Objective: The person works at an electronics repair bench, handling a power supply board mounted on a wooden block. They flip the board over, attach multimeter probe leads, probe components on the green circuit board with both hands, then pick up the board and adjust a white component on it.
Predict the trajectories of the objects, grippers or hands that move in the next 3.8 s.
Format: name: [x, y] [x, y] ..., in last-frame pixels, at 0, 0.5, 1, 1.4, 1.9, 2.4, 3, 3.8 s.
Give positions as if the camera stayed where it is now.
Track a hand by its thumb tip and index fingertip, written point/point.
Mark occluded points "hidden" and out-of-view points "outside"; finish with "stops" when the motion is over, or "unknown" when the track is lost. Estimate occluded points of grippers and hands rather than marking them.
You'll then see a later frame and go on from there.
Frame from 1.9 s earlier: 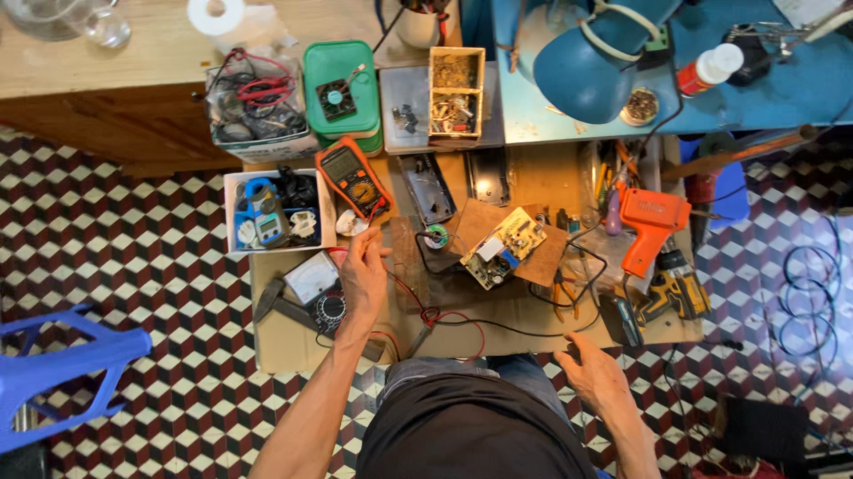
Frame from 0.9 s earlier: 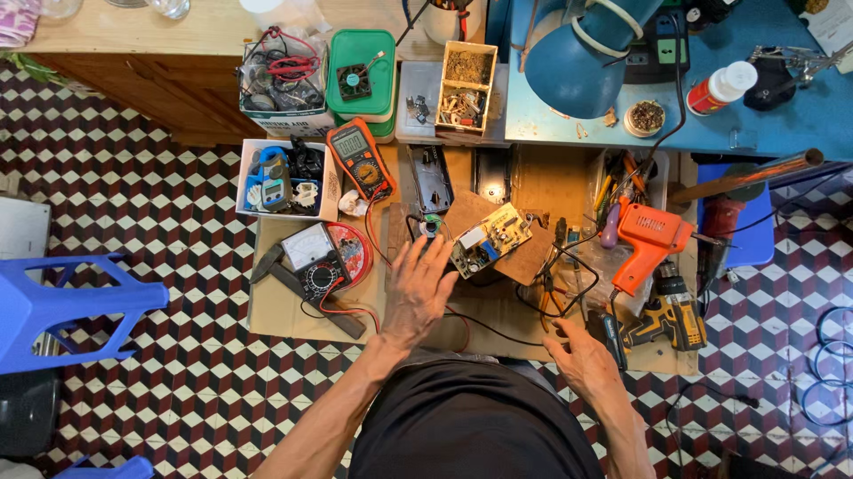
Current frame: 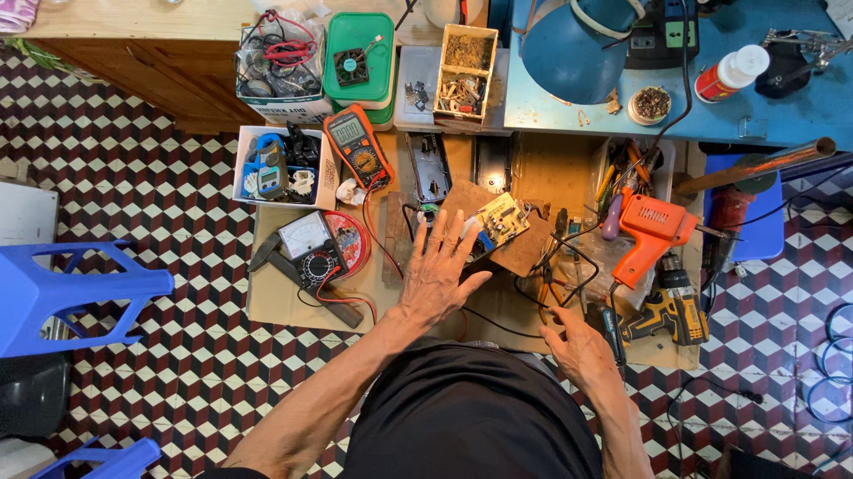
left hand: [488, 276]/[472, 225] [501, 284]/[488, 236] [500, 284]/[487, 236] [498, 283]/[486, 236] [487, 260]/[465, 216] [479, 253]/[455, 214] [472, 258]/[452, 217] [475, 260]/[456, 218]
right hand: [544, 330]/[555, 309] [542, 329]/[556, 308] [542, 327]/[556, 307] [543, 326]/[557, 305] [547, 324]/[557, 303] [568, 331]/[576, 310] [572, 327]/[577, 303] [574, 324]/[579, 302]

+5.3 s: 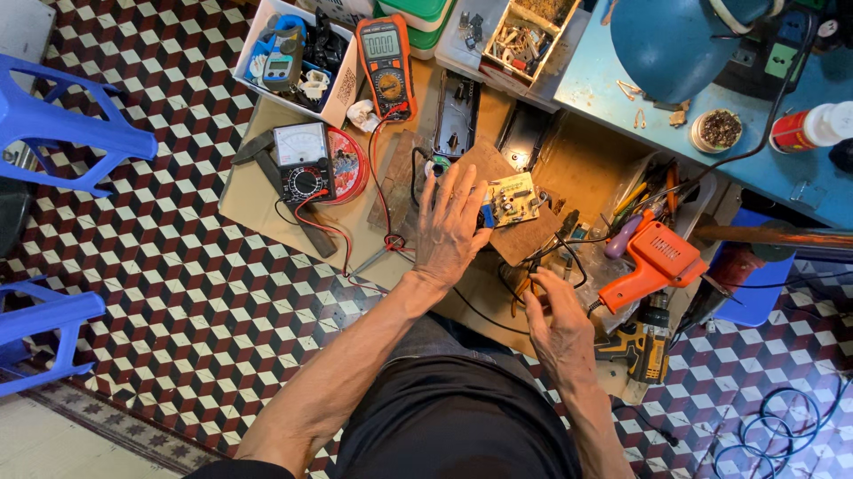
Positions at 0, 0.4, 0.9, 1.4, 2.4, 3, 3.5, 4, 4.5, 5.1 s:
right hand: [527, 298]/[537, 274] [493, 280]/[507, 266] [489, 277]/[507, 263] [488, 277]/[504, 260] [491, 279]/[505, 261] [489, 273]/[507, 252] [492, 264]/[511, 250] [492, 250]/[514, 247] [499, 243]/[514, 245] [499, 244]/[515, 243]

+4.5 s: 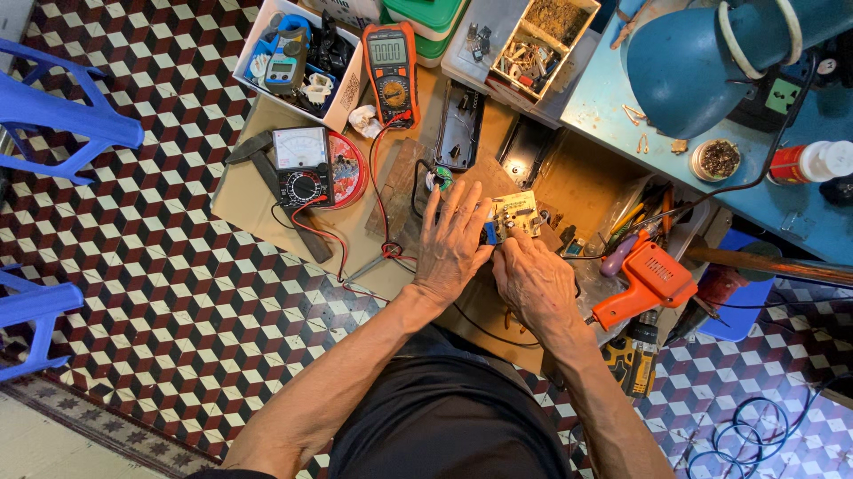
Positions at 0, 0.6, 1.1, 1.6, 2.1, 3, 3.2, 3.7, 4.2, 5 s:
right hand: [497, 255]/[513, 258] [498, 256]/[513, 256] [494, 261]/[507, 259] [511, 246]/[524, 238] [509, 249]/[521, 237] [505, 256]/[514, 248] [531, 274]/[539, 264] [529, 262]/[535, 250] [532, 265]/[536, 248] [521, 252]/[537, 227]

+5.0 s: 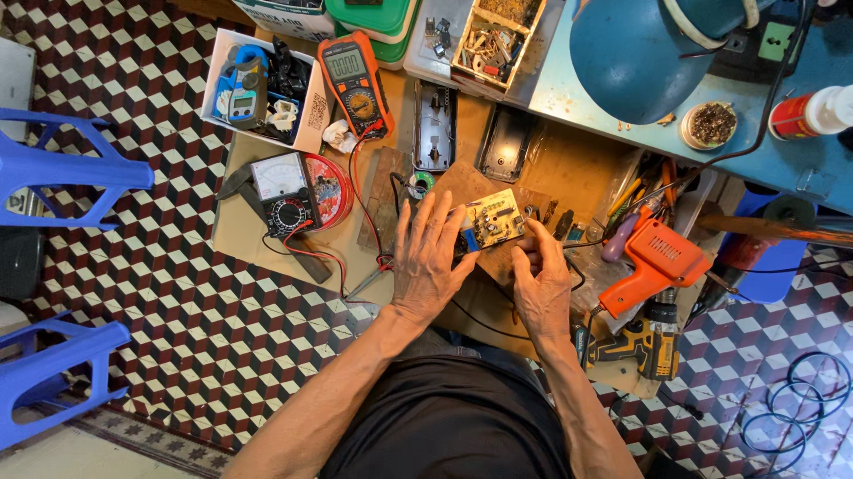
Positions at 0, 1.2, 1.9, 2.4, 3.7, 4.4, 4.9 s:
left hand: [473, 254]/[459, 207] [473, 258]/[459, 211] [471, 257]/[457, 211] [465, 253]/[452, 205] [444, 251]/[436, 202] [471, 253]/[460, 203] [474, 258]/[464, 206]
right hand: [515, 249]/[529, 220] [514, 258]/[519, 229] [507, 264]/[508, 229] [536, 277]/[553, 245] [541, 322]/[556, 294] [559, 328]/[579, 309] [551, 304]/[564, 285]

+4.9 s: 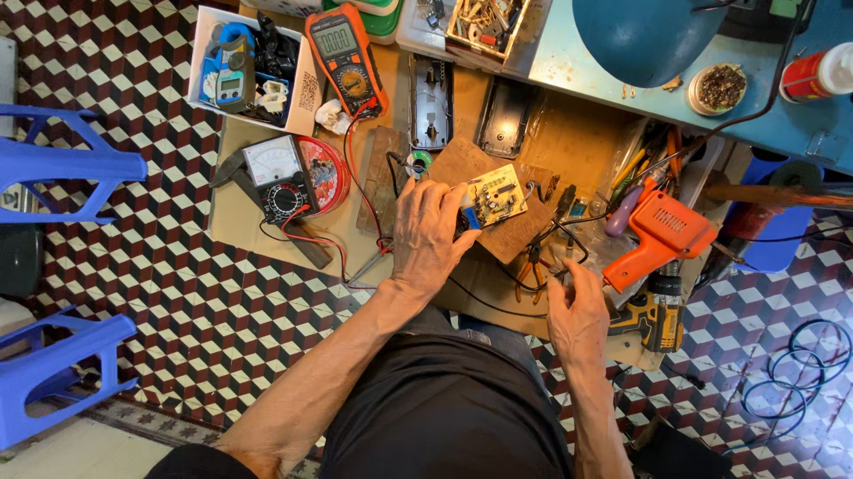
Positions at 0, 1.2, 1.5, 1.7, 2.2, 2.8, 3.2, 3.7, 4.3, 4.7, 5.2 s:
power supply circuit board: [486, 200] [483, 198] [489, 187] [487, 182] [462, 196] [455, 202] stops
black power cable: [560, 230] [548, 228] [574, 219] [584, 217] [564, 228] [556, 229] [552, 225] [552, 224] [549, 226] stops
left hand: [475, 237]/[463, 185] [455, 232]/[448, 186] [454, 224]/[448, 175] [456, 215]/[446, 161] [433, 200]/[438, 185] [423, 185]/[439, 205] stops
right hand: [554, 282]/[567, 262] [534, 190]/[532, 182] [585, 200]/[583, 195] [592, 210]/[596, 208] [576, 190]/[579, 173] [561, 181]/[562, 165] [555, 183]/[557, 167] [553, 183]/[556, 167] [549, 186]/[553, 170] [551, 188]/[554, 175] [554, 192]/[555, 179]

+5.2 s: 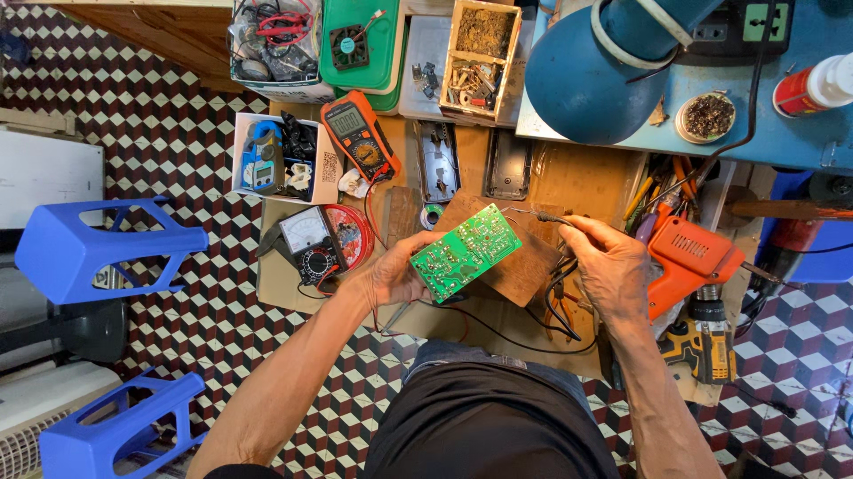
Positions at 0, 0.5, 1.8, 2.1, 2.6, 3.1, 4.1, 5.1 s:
right hand: [565, 231]/[566, 217] [568, 231]/[570, 217] [572, 233]/[574, 220] [574, 232]/[574, 220] [575, 232]/[575, 220] [578, 234]/[576, 222] [581, 235]/[579, 223] [582, 237]/[583, 225]

